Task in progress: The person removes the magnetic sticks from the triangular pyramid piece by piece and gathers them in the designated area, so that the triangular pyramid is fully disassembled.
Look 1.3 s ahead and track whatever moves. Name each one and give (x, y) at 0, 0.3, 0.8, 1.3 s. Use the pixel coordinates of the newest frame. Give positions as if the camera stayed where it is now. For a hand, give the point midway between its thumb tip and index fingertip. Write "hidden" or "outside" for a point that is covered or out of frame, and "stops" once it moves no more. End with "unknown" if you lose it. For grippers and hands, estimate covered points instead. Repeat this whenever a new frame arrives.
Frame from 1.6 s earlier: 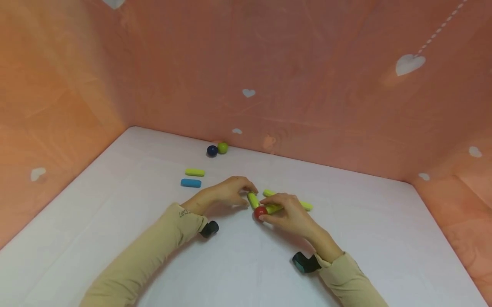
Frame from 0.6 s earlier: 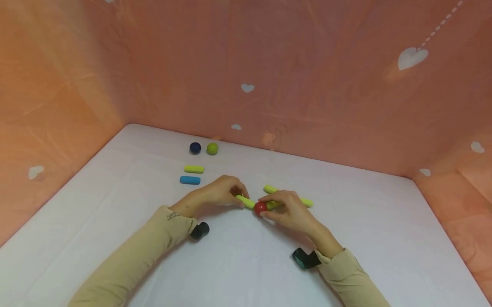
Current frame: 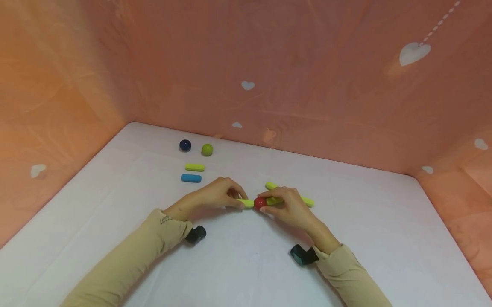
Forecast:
yellow-green magnetic stick: (245, 203) (245, 203) (228, 203) (202, 195)
left hand: (242, 205) (241, 205) (224, 205) (202, 197)

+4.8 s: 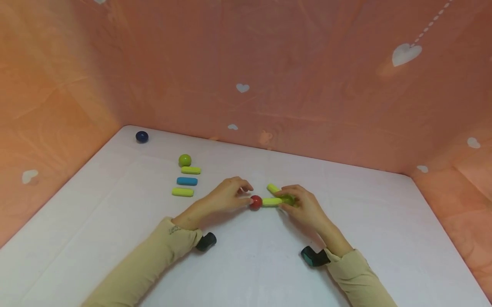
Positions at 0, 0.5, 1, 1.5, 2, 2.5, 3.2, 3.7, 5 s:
red magnetic ball: (255, 202) (253, 201) (251, 199) (251, 201) (250, 200) (242, 194) (242, 172) (241, 163) (245, 157)
left hand: (249, 197) (253, 201) (254, 204) (253, 204) (251, 203) (244, 197) (243, 173) (240, 163) (241, 153)
right hand: (274, 201) (269, 202) (266, 203) (265, 204) (263, 203) (267, 202) (264, 206) (264, 203) (266, 201)

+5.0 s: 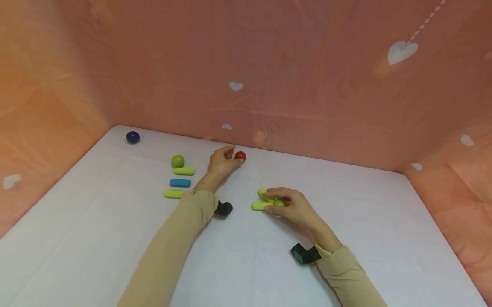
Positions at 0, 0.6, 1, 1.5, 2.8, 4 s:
yellow-green magnetic stick: (264, 194) (265, 195) (266, 196) (266, 195) (254, 201) (238, 202)
yellow-green magnetic stick: (262, 206) (262, 205) (262, 205) (263, 206) (256, 214) (257, 216)
left hand: (236, 153) (240, 167) (247, 181) (258, 191) (253, 204) (239, 205)
right hand: (261, 202) (264, 203) (268, 202) (273, 204) (265, 206) (266, 207)

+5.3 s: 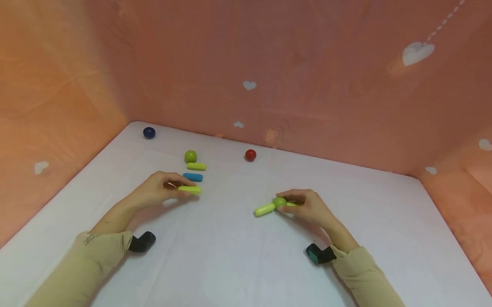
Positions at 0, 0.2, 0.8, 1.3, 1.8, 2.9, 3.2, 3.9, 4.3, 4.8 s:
yellow-green magnetic stick: (190, 189) (184, 189) (182, 198) (183, 196) (187, 194) stops
left hand: (189, 190) (183, 192) (180, 198) (179, 193) (191, 180) (251, 198) (258, 200) stops

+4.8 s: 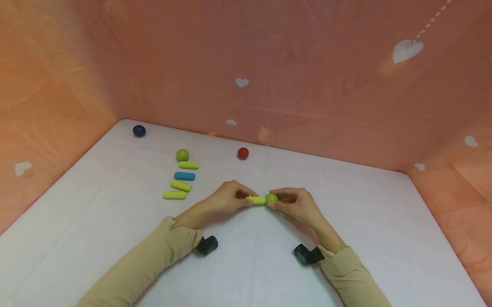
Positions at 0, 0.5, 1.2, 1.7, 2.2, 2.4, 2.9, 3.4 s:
yellow-green magnetic stick: (255, 200) (236, 199) (203, 185) (179, 190) (172, 200) (174, 199) (176, 194) (177, 195)
left hand: (253, 201) (232, 200) (198, 186) (176, 191) (168, 201) (169, 200) (172, 195) (172, 188)

